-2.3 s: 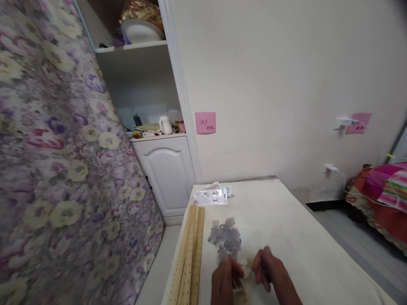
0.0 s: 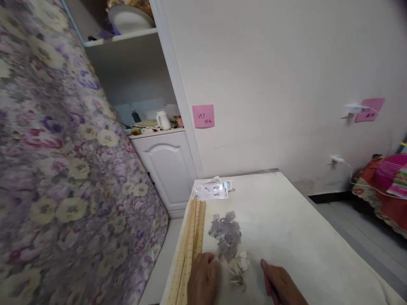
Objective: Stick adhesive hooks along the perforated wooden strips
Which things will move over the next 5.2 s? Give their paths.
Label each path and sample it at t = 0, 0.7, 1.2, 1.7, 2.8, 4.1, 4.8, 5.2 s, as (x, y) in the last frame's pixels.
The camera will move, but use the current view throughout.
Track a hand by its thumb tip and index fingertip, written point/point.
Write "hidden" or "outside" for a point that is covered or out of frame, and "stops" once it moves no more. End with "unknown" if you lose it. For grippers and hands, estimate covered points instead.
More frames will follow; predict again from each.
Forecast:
perforated wooden strip: (190, 247) (196, 250) (243, 254) (251, 280) (280, 301) (281, 282) (287, 295) (285, 295)
left hand: (216, 259)/(216, 262) (193, 269)/(192, 270) (256, 272)/(238, 254) (246, 271)/(243, 266) unknown

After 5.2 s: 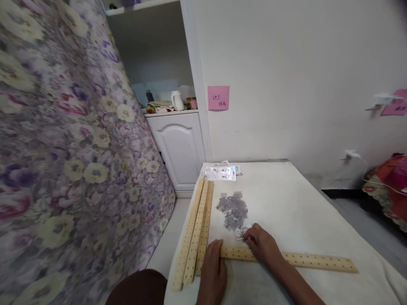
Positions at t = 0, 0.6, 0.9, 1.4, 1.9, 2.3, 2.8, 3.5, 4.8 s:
white adhesive hook: (242, 233) (242, 232) (241, 233) (225, 244) (222, 247) (221, 249) (224, 253) (225, 251) (221, 249)
left hand: (218, 260)/(221, 242) (218, 257)/(221, 242) (220, 256)/(222, 242) (224, 259)/(219, 240) (221, 256)/(220, 241) (222, 253)/(225, 248) (222, 254)/(222, 243) (212, 256)/(210, 242) (222, 262)/(225, 258)
right hand: (250, 240)/(245, 240) (250, 233)/(249, 238) (249, 235)/(246, 236) (231, 248)/(229, 247) (228, 249)/(228, 251) (228, 241)/(228, 247) (226, 246)/(226, 247) (229, 249)/(230, 248) (228, 246)/(225, 249)

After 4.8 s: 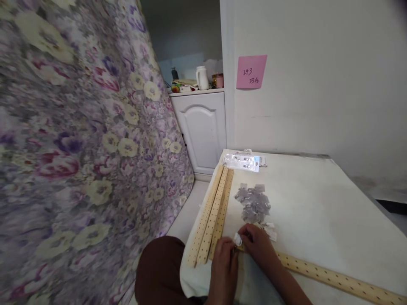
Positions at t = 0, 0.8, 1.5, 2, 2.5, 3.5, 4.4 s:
perforated wooden strip: (305, 269) (305, 269) (305, 269) (300, 267) (300, 266) (282, 268) (271, 256)
white adhesive hook: (238, 240) (237, 240) (237, 240) (235, 221) stops
left hand: (237, 252)/(241, 249) (236, 252)/(241, 251) (236, 253)/(238, 247) (234, 256)/(236, 244) (233, 257)/(231, 239) (234, 256)/(232, 239) (238, 254)/(242, 245)
right hand: (244, 237)/(240, 239) (240, 240)/(239, 237) (240, 239)/(240, 235) (293, 267)/(290, 252) (308, 275)/(304, 265) (288, 265)/(287, 260) (261, 234)/(261, 239)

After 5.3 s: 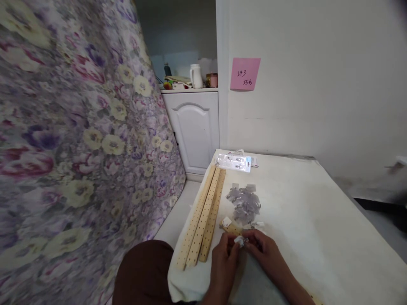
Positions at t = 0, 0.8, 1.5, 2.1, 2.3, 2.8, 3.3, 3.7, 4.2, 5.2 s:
left hand: (238, 242)/(239, 241) (238, 243)/(243, 239) (235, 242)/(236, 237) (238, 249)/(242, 246) (237, 246)/(241, 249) stops
right hand: (248, 245)/(243, 239) (249, 240)/(245, 240) (250, 237)/(248, 237) (248, 232)/(246, 234) (248, 233)/(245, 235) (248, 235)/(245, 235) (248, 238)/(245, 234) stops

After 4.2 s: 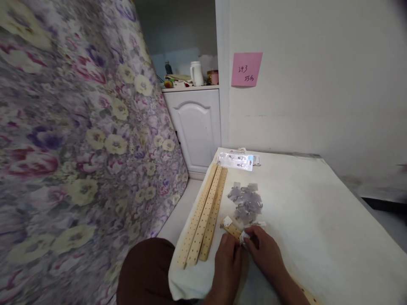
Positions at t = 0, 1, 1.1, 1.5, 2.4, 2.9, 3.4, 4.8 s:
white adhesive hook: (244, 238) (244, 238) (243, 238) (243, 238) (239, 228) stops
right hand: (249, 238)/(246, 234) (248, 238)/(246, 236) (248, 239)/(246, 236) (250, 238)/(246, 232) (283, 280)/(282, 279) (282, 281)/(282, 282) (272, 271)/(272, 269) (260, 222)/(264, 226)

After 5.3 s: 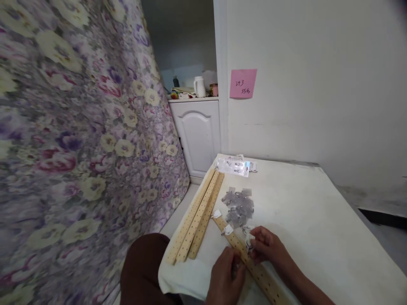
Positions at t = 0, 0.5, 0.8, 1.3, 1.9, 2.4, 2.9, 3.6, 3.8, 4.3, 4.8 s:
white adhesive hook: (249, 240) (246, 248) stops
left hand: (242, 265)/(242, 266) (241, 258)/(241, 266) (241, 256)/(242, 263) (239, 255)/(241, 261) (239, 254)/(241, 259) (238, 254)/(241, 258) (238, 255)/(241, 259) (239, 256)/(243, 260) (238, 255)/(242, 260) (239, 255)/(242, 260) (238, 258)/(240, 260)
right hand: (250, 240)/(251, 239) (248, 246)/(249, 245) (247, 246)/(247, 245) (248, 246)/(246, 247) (248, 248)/(247, 248) (248, 250)/(247, 249) (248, 249)/(245, 246) (247, 252)/(245, 246) (247, 251)/(244, 248) (246, 250)/(245, 249) (248, 247)/(244, 241)

